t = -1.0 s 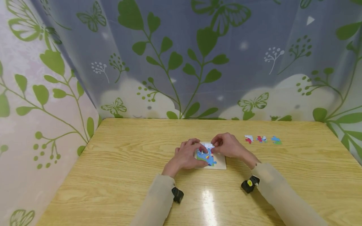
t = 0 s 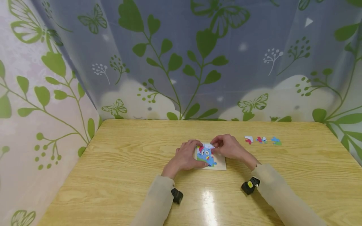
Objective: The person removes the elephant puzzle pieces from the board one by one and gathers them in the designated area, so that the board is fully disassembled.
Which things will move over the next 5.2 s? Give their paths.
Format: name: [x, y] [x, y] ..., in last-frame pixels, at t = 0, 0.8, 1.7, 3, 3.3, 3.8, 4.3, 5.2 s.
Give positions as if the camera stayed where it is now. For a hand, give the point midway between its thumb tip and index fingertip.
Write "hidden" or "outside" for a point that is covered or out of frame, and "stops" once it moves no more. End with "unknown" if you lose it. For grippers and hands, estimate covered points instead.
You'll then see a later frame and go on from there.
pale blue puzzle piece with red tabs: [208, 147] [208, 147] [208, 146] [215, 148] [224, 149] [235, 150] [246, 151] [251, 150]
right hand: [210, 146] [210, 146] [210, 146] [218, 144] [225, 146] [236, 146] [245, 147] [251, 147]

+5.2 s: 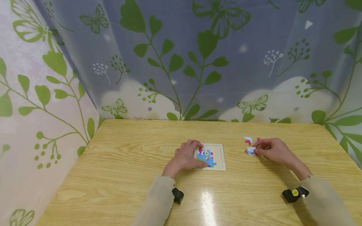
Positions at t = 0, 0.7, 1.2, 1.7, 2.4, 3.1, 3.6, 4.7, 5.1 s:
right hand: [250, 148] [249, 148] [246, 146] [237, 148] [221, 150] [211, 152] stops

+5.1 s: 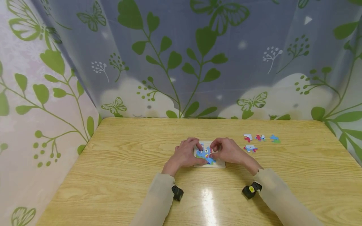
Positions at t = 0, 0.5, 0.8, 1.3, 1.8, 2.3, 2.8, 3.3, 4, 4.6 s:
blue puzzle piece with elephant eye: [208, 153] [207, 153] [207, 153] [207, 153] [207, 151] [207, 151] [209, 151] [216, 151] [235, 152] [253, 153]
right hand: [209, 150] [207, 150] [208, 150] [207, 150] [208, 150] [208, 147] [210, 147] [216, 147] [234, 147] [251, 147]

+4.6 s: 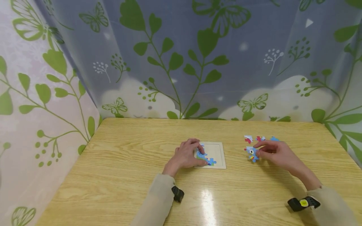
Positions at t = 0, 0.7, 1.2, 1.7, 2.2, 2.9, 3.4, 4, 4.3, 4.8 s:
blue puzzle piece with elephant eye: [253, 154] [265, 152] stops
right hand: [252, 148] [261, 145] [262, 144] [263, 144] [255, 145] [234, 151] [223, 153] [213, 157] [211, 158] [211, 159]

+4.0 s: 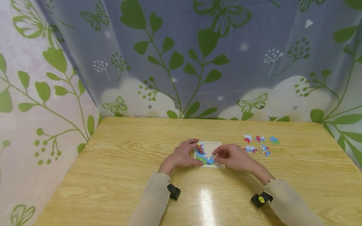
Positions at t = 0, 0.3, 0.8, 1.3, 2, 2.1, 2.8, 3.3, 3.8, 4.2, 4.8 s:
blue and green puzzle piece with dark spot: [210, 161] [210, 161] [209, 161] [209, 161] [215, 159] [218, 159] [237, 157] [252, 156] [267, 156] [275, 155] [280, 153]
right hand: [213, 156] [211, 157] [211, 159] [211, 158] [217, 156] [220, 155] [239, 153] [253, 152] [266, 152] [275, 151] [279, 147]

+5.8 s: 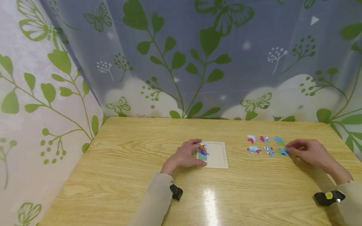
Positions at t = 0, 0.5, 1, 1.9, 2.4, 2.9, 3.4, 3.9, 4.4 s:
right hand: [281, 146] [270, 145] [253, 146] [225, 147] [214, 146] [207, 147] [205, 147] [205, 148] [206, 143]

